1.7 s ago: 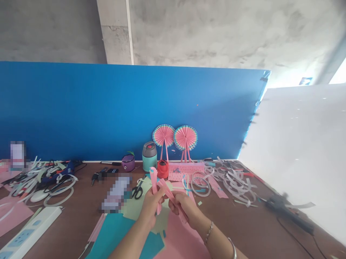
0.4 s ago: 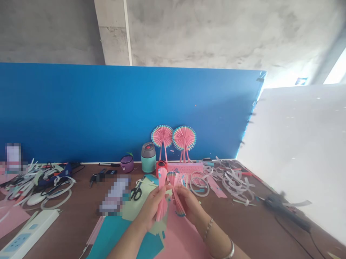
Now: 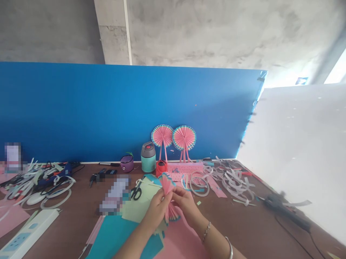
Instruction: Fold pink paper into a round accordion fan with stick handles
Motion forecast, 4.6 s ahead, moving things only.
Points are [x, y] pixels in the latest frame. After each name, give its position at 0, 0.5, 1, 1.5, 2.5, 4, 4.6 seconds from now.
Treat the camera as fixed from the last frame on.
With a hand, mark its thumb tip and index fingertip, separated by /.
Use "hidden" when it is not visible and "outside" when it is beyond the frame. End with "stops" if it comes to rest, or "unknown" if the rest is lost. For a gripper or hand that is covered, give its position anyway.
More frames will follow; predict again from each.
pink pleated paper with teal edges: [166, 194] [164, 187] [155, 192] [156, 196] [161, 204] hidden hidden
pink pleated paper with teal edges: [172, 198] [173, 190] [184, 194] [177, 198] [175, 207] [171, 209] [171, 209]
left hand: [172, 192]/[176, 188] [170, 198]/[172, 191] [159, 191]/[162, 183] [159, 182]/[159, 180] [160, 181]/[166, 187] [164, 186]/[168, 186] [163, 188]/[162, 185]
right hand: [169, 193]/[169, 195] [165, 198]/[167, 190] [182, 181]/[180, 187] [178, 185]/[171, 188] [173, 190]/[169, 193] [170, 195]/[171, 198] [169, 195]/[168, 198]

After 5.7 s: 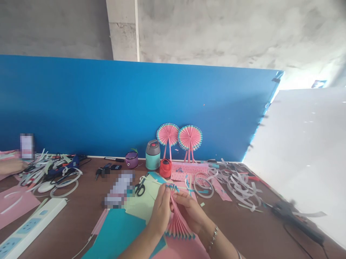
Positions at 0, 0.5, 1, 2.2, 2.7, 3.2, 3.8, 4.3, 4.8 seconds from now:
pink pleated paper with teal edges: hidden hidden [169, 190] [171, 210] [171, 210] [171, 210] [173, 215] [164, 200] [162, 199]
pink pleated paper with teal edges: [176, 209] [177, 214] [177, 215] [176, 212] [176, 212] [176, 212] [178, 215] [173, 206] [167, 199]
left hand: [169, 187]/[167, 184] [174, 189]/[175, 193] [175, 191]/[174, 195] [167, 186]/[167, 182] [168, 186]/[173, 186] [168, 186]/[173, 186] [176, 190]/[175, 196] [162, 180]/[164, 181] [157, 176]/[162, 181]
right hand: [173, 196]/[173, 202] [173, 196]/[169, 198] [172, 196]/[169, 198] [173, 195]/[172, 196] [173, 196]/[172, 194] [172, 195]/[173, 198] [173, 195]/[174, 200] [169, 203]/[170, 196] [169, 202]/[172, 206]

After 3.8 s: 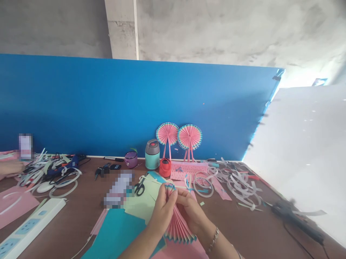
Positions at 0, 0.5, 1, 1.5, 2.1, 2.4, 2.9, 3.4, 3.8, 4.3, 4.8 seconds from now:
pink pleated paper with teal edges: [172, 214] [163, 199] [161, 198] [160, 195] [161, 194] [161, 194] [161, 195] [162, 195] [161, 193] [159, 194] [159, 198]
pink pleated paper with teal edges: [177, 214] [172, 206] [166, 198] [162, 195] [162, 195] [162, 195] [162, 196] [163, 197] [162, 195] [161, 196] [160, 199]
left hand: [175, 189]/[174, 195] [161, 179]/[163, 180] [156, 176]/[161, 180] [153, 174]/[156, 177] [153, 174]/[154, 175] [154, 173]/[155, 175] [155, 173]/[155, 176] [155, 173]/[156, 177] [152, 171]/[152, 175] [149, 173]/[149, 174] [147, 173]/[147, 177]
right hand: [172, 195]/[173, 199] [168, 202]/[170, 195] [168, 201]/[171, 205] [166, 201]/[173, 210] [168, 200]/[173, 209] [168, 201]/[173, 211] [166, 202]/[170, 212] [165, 203]/[172, 214] [167, 205]/[171, 212] [164, 204]/[170, 207] [164, 211]/[163, 203]

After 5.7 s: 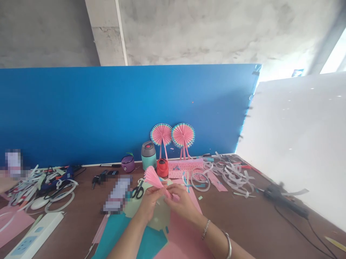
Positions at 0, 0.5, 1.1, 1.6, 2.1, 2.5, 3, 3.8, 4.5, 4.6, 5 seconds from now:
pink pleated paper with teal edges: [162, 187] [163, 189] [162, 189] [163, 183] [163, 187] [164, 188] [166, 195] [172, 189] [169, 187] stops
pink pleated paper with teal edges: [162, 186] [164, 189] [163, 189] [164, 180] [164, 186] [165, 188] [167, 195] [174, 189] [170, 187] stops
left hand: [166, 189]/[166, 188] [158, 183]/[158, 182] [154, 181]/[154, 180] [163, 185]/[162, 187] [164, 186]/[165, 188] [165, 187]/[166, 188] [167, 191]/[168, 193] [166, 186]/[170, 190] [171, 191]/[171, 193] [172, 191]/[173, 194] [165, 185]/[167, 189]
right hand: [168, 199]/[164, 196] [166, 199]/[163, 190] [171, 193]/[170, 201] [170, 194]/[169, 182] [171, 195]/[167, 194] [170, 194]/[166, 197] [171, 189]/[168, 188] [176, 188]/[172, 185] [173, 191]/[167, 188] [173, 190]/[166, 188] [175, 193]/[171, 187]

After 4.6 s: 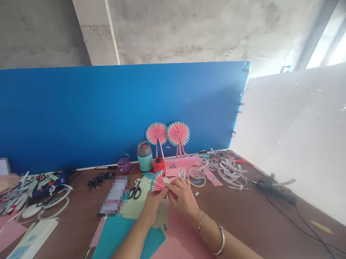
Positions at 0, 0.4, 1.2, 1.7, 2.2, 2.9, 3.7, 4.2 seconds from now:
left hand: [169, 189]/[170, 191] [162, 184]/[164, 187] [163, 186]/[164, 187] [162, 188]/[164, 179] [157, 184]/[158, 185] [158, 184]/[161, 183] [160, 186]/[163, 185] [168, 185]/[167, 195]
right hand: [170, 188]/[163, 186] [172, 190]/[168, 185] [171, 189]/[168, 191] [174, 185]/[170, 187] [175, 182]/[177, 170] [173, 186]/[169, 176] [173, 184]/[171, 187] [172, 185]/[169, 187]

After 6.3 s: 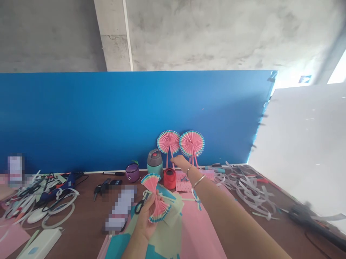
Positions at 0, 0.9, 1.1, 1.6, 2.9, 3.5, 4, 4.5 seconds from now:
pink pleated paper with teal edges: [156, 196] [165, 203] [167, 205] [170, 207] [187, 203] [168, 194] [165, 198] [165, 197]
pink pleated paper with teal edges: [157, 196] [166, 203] [168, 205] [171, 207] [189, 203] [169, 193] [167, 198] [166, 197]
thin white thread: hidden [172, 197] [172, 200] [179, 203] hidden [175, 202] [174, 198] [176, 195]
left hand: [156, 195]/[156, 192] [166, 200]/[169, 196] [168, 202]/[170, 201] [173, 206]/[173, 207] [183, 210]/[180, 210] [168, 200]/[167, 195] [168, 197]/[165, 197] [165, 197]/[164, 200]
right hand: [170, 156]/[171, 155] [179, 199]/[177, 204] [178, 200]/[177, 204] [185, 202]/[183, 207] [187, 202]/[190, 206] [179, 204]/[178, 210] [183, 200]/[183, 207] [182, 196]/[188, 204]

